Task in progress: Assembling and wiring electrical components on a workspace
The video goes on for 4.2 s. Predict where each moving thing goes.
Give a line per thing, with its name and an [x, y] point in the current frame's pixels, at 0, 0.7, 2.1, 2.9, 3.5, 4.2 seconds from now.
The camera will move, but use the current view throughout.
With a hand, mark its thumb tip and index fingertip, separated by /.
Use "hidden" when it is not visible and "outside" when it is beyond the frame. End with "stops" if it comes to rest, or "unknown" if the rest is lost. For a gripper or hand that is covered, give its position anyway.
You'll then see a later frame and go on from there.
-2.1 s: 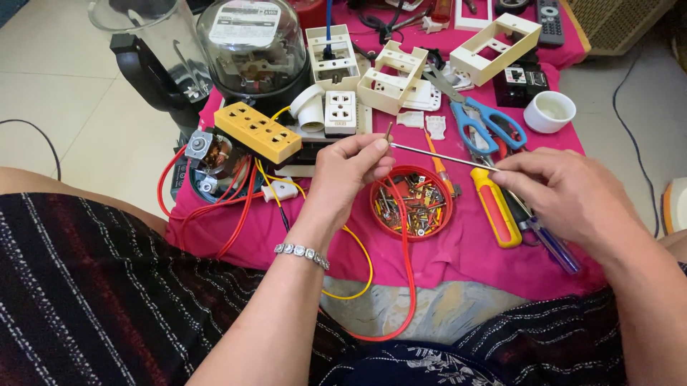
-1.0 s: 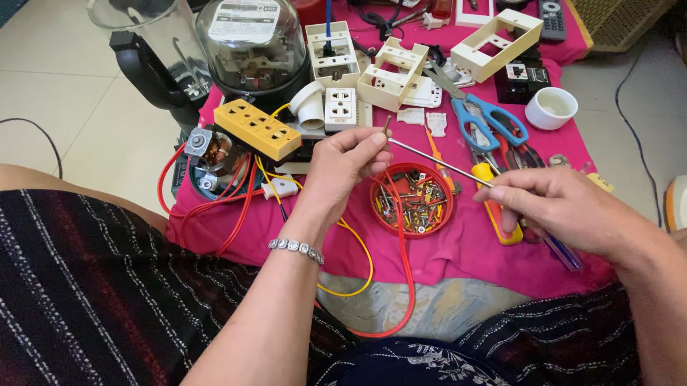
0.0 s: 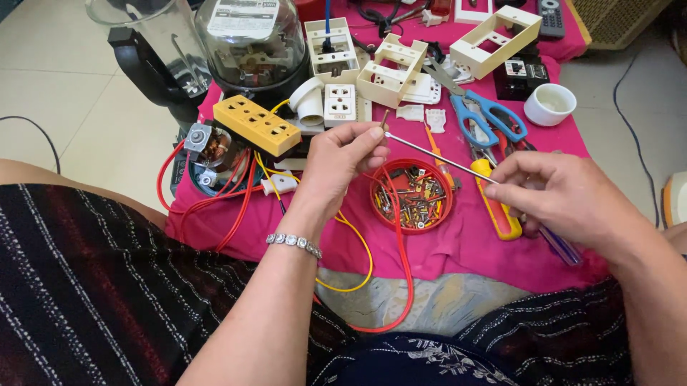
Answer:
red cord with brass plug pins: [404, 255] [405, 256] [409, 255] [405, 234] [410, 232] [410, 237]
screwdriver with clear red handle: [485, 179] [483, 184] [485, 200] [446, 247] stops
white plug casing half: [435, 119] [435, 119] [435, 119] [421, 113] [410, 108] [377, 112]
left hand: [377, 132]/[383, 129] [382, 134]/[388, 129] [394, 135]/[404, 131] [362, 103]/[370, 100] [369, 105]/[379, 107] [364, 93]/[376, 90]
right hand: [494, 194]/[492, 194] [492, 190]/[468, 195] [497, 194]/[465, 213] [434, 123]/[430, 117] [421, 117]/[431, 102] [411, 151]/[395, 165]

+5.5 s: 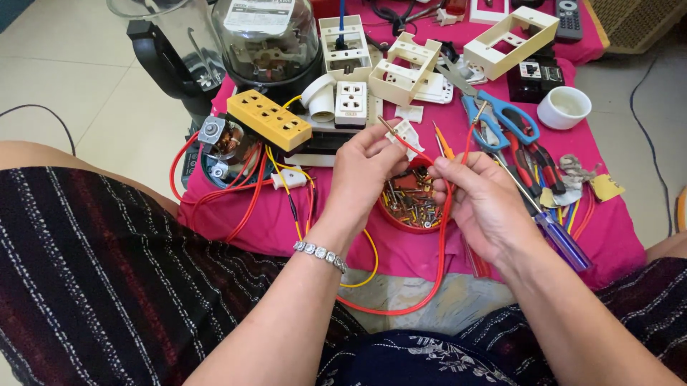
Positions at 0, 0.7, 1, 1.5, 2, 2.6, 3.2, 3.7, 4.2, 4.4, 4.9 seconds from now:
red cord with brass plug pins: [441, 249] [445, 251] [451, 230] [487, 233] [439, 253] [426, 255] [427, 256] [425, 254] [431, 252] [430, 252] [436, 254]
white plug casing half: [406, 138] [395, 133] [412, 149] [470, 267] [404, 137] [415, 131] [412, 132] [415, 136] [413, 143] [414, 146] [420, 147]
left hand: [405, 149]/[398, 124] [392, 141]/[384, 119] [404, 154]/[406, 134] [459, 263]/[480, 257] [398, 141]/[400, 123] [411, 142]/[402, 121] [407, 142]/[400, 121] [401, 130]/[402, 120] [403, 137]/[404, 128] [401, 138]/[403, 129] [408, 142]/[406, 127]
right hand: [438, 159]/[449, 161] [454, 162]/[457, 157] [519, 119]/[510, 116] [509, 130]/[499, 126] [466, 144]/[449, 153] [432, 153]/[423, 169] [428, 158]/[420, 173] [428, 156]/[422, 172] [433, 153]/[433, 164] [434, 154]/[434, 161] [427, 153]/[426, 153]

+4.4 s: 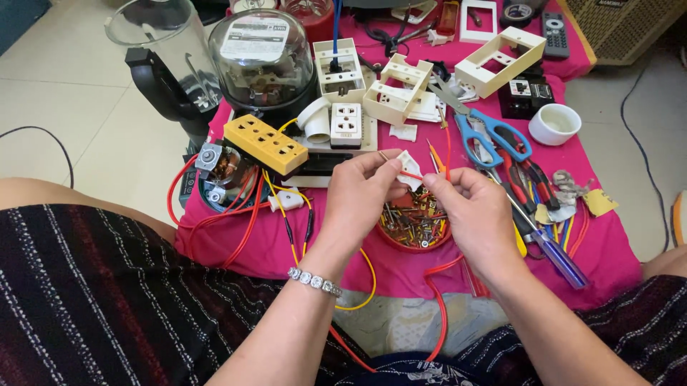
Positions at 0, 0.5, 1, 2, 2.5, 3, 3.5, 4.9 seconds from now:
red cord with brass plug pins: [427, 276] [433, 278] [440, 275] [435, 279] [432, 279] [429, 269] [425, 273] [415, 288]
left hand: [394, 163]/[397, 153] [401, 167]/[400, 151] [404, 162]/[405, 150] [404, 162]/[405, 151] [413, 169]/[407, 158] [396, 167]/[392, 155] [398, 169]/[394, 156] [411, 173]/[404, 164]
right hand: [427, 178]/[428, 184] [420, 177]/[420, 177] [419, 175]/[421, 185] [419, 176]/[418, 184] [419, 176]/[418, 187] [439, 168]/[435, 173] [426, 183]/[420, 190] [421, 206]/[421, 223]

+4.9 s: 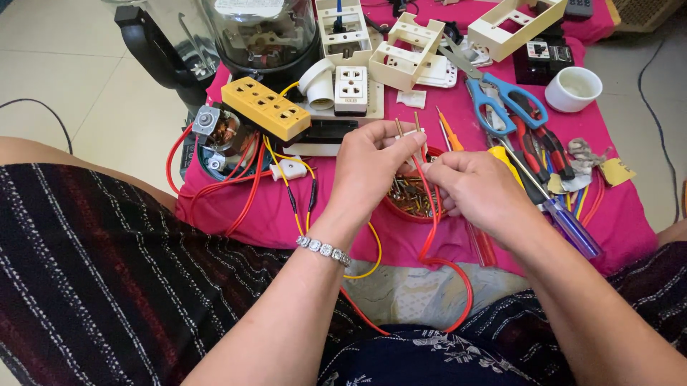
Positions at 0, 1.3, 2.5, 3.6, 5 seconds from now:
red cord with brass plug pins: [422, 257] [430, 250] [435, 248] [432, 249] [420, 253]
white plug casing half: [412, 148] [416, 142] [418, 142] [422, 146] [384, 153]
left hand: [421, 136]/[412, 128] [417, 125]/[412, 118] [419, 130]/[412, 121] [429, 125]/[425, 122] [384, 132]/[386, 144]
right hand: [430, 173]/[430, 191] [424, 148]/[417, 158] [418, 149]/[420, 161] [424, 149]/[426, 168] [465, 182]/[458, 179]

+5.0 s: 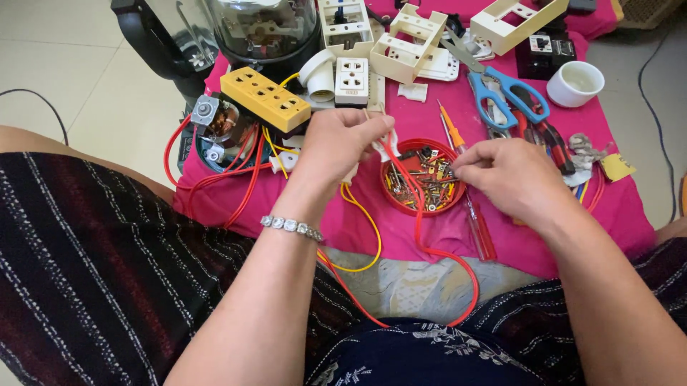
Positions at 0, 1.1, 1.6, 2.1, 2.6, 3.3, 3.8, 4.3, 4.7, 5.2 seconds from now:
white plug casing half: [385, 145] [371, 142] [375, 140] [381, 142] [385, 144] stops
left hand: [385, 123]/[387, 135] [374, 122]/[370, 130] [382, 124]/[374, 137] [385, 124]/[379, 138] [389, 125]/[382, 138] [387, 124]/[385, 129] stops
right hand: [467, 175]/[460, 172] [468, 159]/[446, 154] [480, 159]/[449, 158] [460, 168]/[443, 163] [453, 164]/[444, 164] [451, 165]/[441, 166] [467, 166]/[453, 172] [457, 170]/[446, 170] [461, 168]/[448, 166] [450, 163]/[451, 161]

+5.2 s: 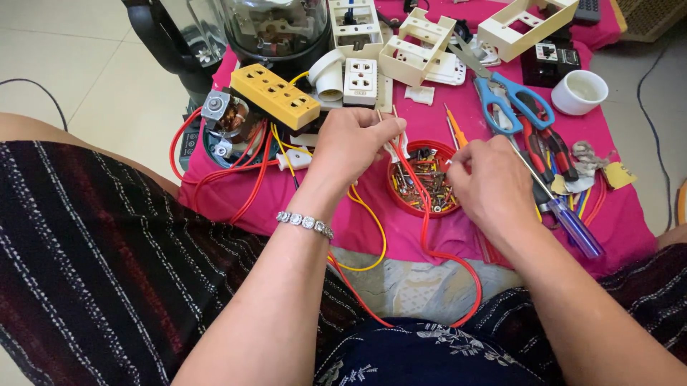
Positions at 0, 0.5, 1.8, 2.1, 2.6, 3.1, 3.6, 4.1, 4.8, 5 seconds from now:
white plug casing half: [397, 146] [402, 146] [416, 145] [422, 147] [424, 139] [413, 141] [415, 142] [418, 144] [423, 147] [424, 146]
small silver screw: [449, 163] [430, 144] [417, 154] [424, 151] [436, 146] [449, 141] [443, 147] [421, 156] stops
left hand: [399, 128]/[397, 129] [406, 127]/[403, 134] [422, 124]/[416, 134] [428, 127]/[424, 130] [429, 137]/[421, 126] [415, 136]/[408, 125] [415, 137]/[408, 128] [424, 141]/[417, 132] [429, 141]/[422, 134] [430, 142]/[424, 132]
right hand: [456, 167]/[456, 165] [438, 149]/[434, 138] [416, 153]/[416, 152] [418, 152]/[418, 153] [424, 150]/[426, 153] [457, 138]/[449, 140] [449, 151]/[447, 140] [426, 163]/[426, 148] [434, 162]/[433, 148] [435, 159]/[443, 143]

